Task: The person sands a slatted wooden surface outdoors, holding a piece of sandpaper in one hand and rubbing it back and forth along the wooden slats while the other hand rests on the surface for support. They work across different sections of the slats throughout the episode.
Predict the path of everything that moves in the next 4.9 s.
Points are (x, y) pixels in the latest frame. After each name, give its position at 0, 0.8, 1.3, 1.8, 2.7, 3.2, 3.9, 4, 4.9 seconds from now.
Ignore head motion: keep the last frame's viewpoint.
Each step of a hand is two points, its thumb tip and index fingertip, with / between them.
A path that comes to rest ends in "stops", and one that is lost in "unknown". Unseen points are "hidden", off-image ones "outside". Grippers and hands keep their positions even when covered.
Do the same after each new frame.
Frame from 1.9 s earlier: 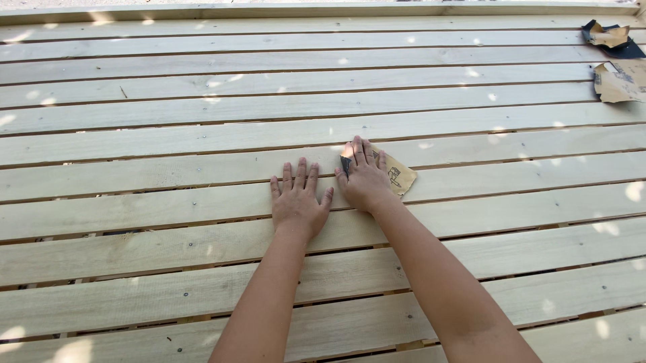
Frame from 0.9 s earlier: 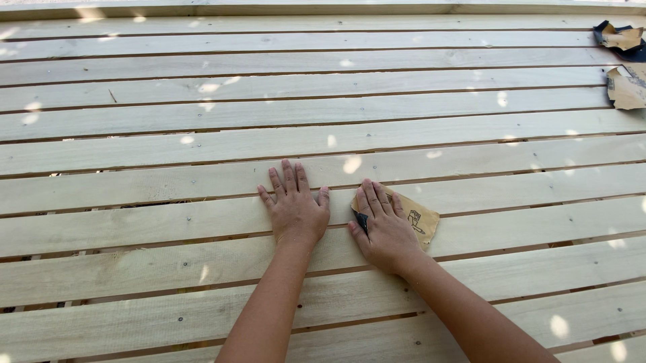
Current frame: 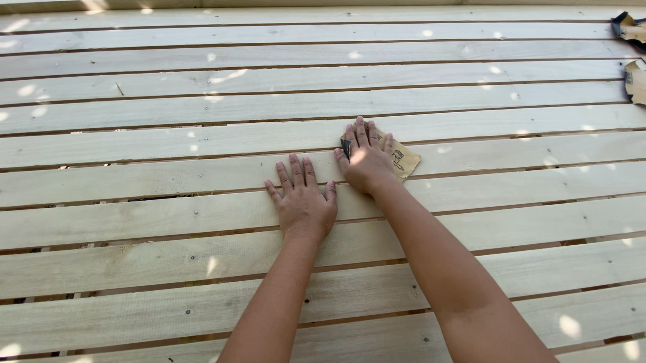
folded tan sandpaper sheet: (381, 157) (380, 156) (396, 199) (413, 247) (418, 230) (420, 217) (431, 235) (430, 255) (379, 196)
left hand: (329, 183)/(303, 158) (328, 180)/(303, 155) (329, 181)/(304, 156) (328, 180)/(304, 154) (327, 180)/(303, 154) (334, 183)/(319, 154) (368, 236)/(356, 201) (360, 234)/(347, 201) (325, 229)/(311, 195)
right hand: (336, 152)/(350, 124) (336, 152)/(351, 123) (350, 199)/(360, 167) (363, 251)/(372, 210) (370, 229)/(380, 192) (373, 211)/(390, 177) (382, 237)/(391, 199) (382, 263)/(389, 221) (330, 197)/(346, 162)

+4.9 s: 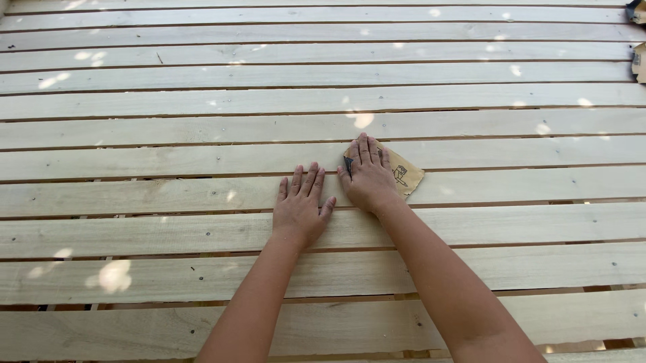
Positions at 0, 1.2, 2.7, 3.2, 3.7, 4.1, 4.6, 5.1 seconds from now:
folded tan sandpaper sheet: (384, 171) (382, 164) (384, 130) (402, 210) (394, 150) (406, 193) (394, 160) (385, 167)
left hand: (332, 199)/(320, 168) (304, 171)/(282, 149) stops
right hand: (338, 170)/(355, 140) (338, 152)/(357, 125) (341, 120)/(358, 95) (357, 209)/(373, 175) (351, 141)/(369, 116) (360, 190)/(375, 157) (350, 154)/(368, 127) (340, 157)/(361, 133)

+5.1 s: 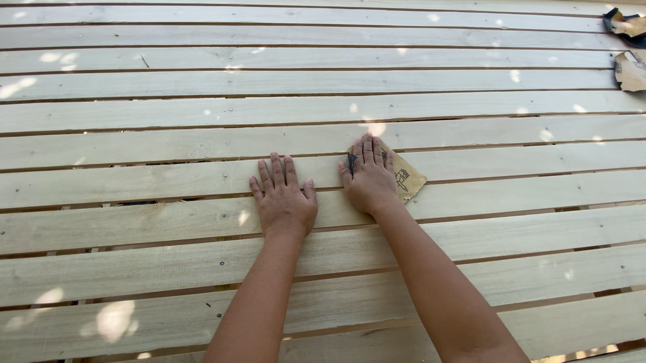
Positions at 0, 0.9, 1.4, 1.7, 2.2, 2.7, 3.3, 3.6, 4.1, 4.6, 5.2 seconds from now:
folded tan sandpaper sheet: (387, 173) (364, 181) (364, 186) (370, 210) (376, 205) (372, 171) (343, 177) (350, 203) (296, 230) (337, 193) (333, 216)
left hand: (307, 182)/(284, 156) (308, 181)/(284, 156) (308, 182)/(285, 157) (307, 182)/(284, 156) (308, 183)/(286, 157) (306, 180)/(283, 155) (320, 202)/(292, 164) (339, 233)/(334, 198) (333, 238)/(331, 198) (379, 199)/(380, 174) (374, 219)/(368, 188)
right hand: (341, 165)/(360, 139) (319, 178)/(332, 149) (320, 185)/(336, 154) (324, 212)/(338, 177) (331, 208)/(344, 173) (328, 166)/(343, 138) (347, 195)/(337, 171) (370, 218)/(353, 209) (394, 192)/(401, 164) (381, 203)/(388, 173) (381, 180)/(390, 153)

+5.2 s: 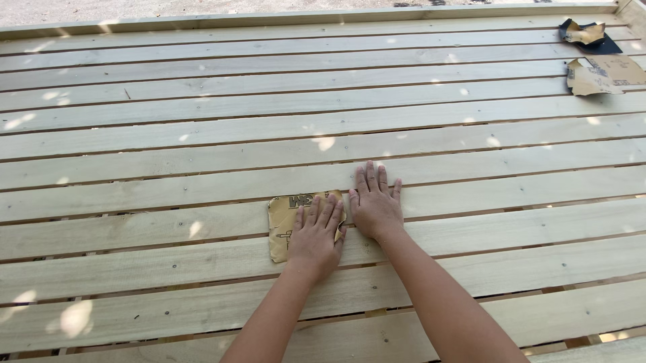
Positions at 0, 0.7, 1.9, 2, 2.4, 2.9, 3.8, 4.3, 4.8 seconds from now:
folded tan sandpaper sheet: (306, 226) (310, 207) (308, 214) (309, 184) (315, 225) (309, 174) (286, 239) (289, 199) (286, 179)
left hand: (345, 228)/(340, 199) (350, 205)/(342, 178) (347, 211)/(340, 183) (346, 180)/(338, 155) (357, 226)/(347, 193) (347, 172)/(339, 146) (326, 239)/(318, 206) (328, 191)/(317, 163) (324, 168)/(310, 145)
right hand: (352, 191)/(362, 165) (360, 189)/(359, 166) (354, 171)/(361, 149) (355, 170)/(361, 149) (355, 170)/(361, 148) (356, 168)/(362, 146) (354, 174)/(370, 150) (348, 176)/(365, 152) (348, 174)/(361, 151)

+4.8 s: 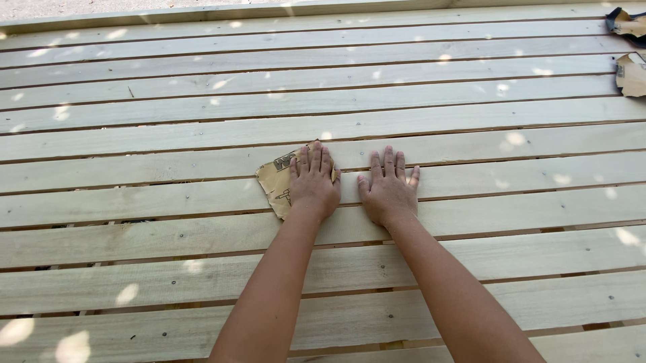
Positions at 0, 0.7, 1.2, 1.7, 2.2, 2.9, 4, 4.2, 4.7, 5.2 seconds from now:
folded tan sandpaper sheet: (297, 179) (304, 190) (307, 164) (311, 227) (320, 192) (333, 197) (308, 169) (304, 187) (287, 185) (277, 189)
left hand: (337, 170)/(323, 144) (350, 182)/(334, 153) (348, 154)/(334, 129) (356, 224)/(346, 192) (368, 183)/(351, 154) (378, 196)/(363, 162) (352, 162)/(339, 135) (344, 182)/(331, 154) (328, 167)/(314, 140) (318, 178)/(302, 153)
right hand: (362, 176)/(377, 151) (361, 174)/(377, 149) (361, 178)/(375, 153) (364, 172)/(374, 147) (369, 167)/(373, 144) (383, 164)/(394, 143) (381, 169)/(389, 149) (383, 168)/(397, 145) (346, 194)/(366, 165) (347, 195)/(366, 166)

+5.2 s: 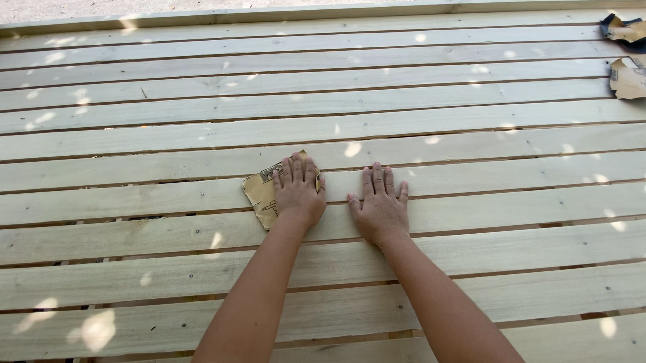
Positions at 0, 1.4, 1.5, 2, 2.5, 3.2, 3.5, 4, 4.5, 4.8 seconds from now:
folded tan sandpaper sheet: (283, 190) (304, 182) (307, 164) (314, 169) (314, 175) (311, 162) (288, 197) (286, 207) (292, 203) (301, 164)
left hand: (322, 179)/(307, 155) (342, 179)/(333, 154) (346, 156)/(334, 133) (351, 162)/(344, 139) (348, 170)/(345, 146) (344, 155)/(338, 133) (321, 194)/(319, 170) (323, 207)/(319, 179) (328, 201)/(325, 174) (335, 158)/(329, 136)
right hand: (352, 195)/(369, 167) (348, 199)/(364, 171) (349, 199)/(364, 171) (349, 197)/(363, 171) (350, 198)/(363, 172) (350, 200)/(363, 173) (352, 200)/(365, 173) (355, 200)/(369, 173) (354, 200)/(368, 173) (344, 185)/(355, 161)

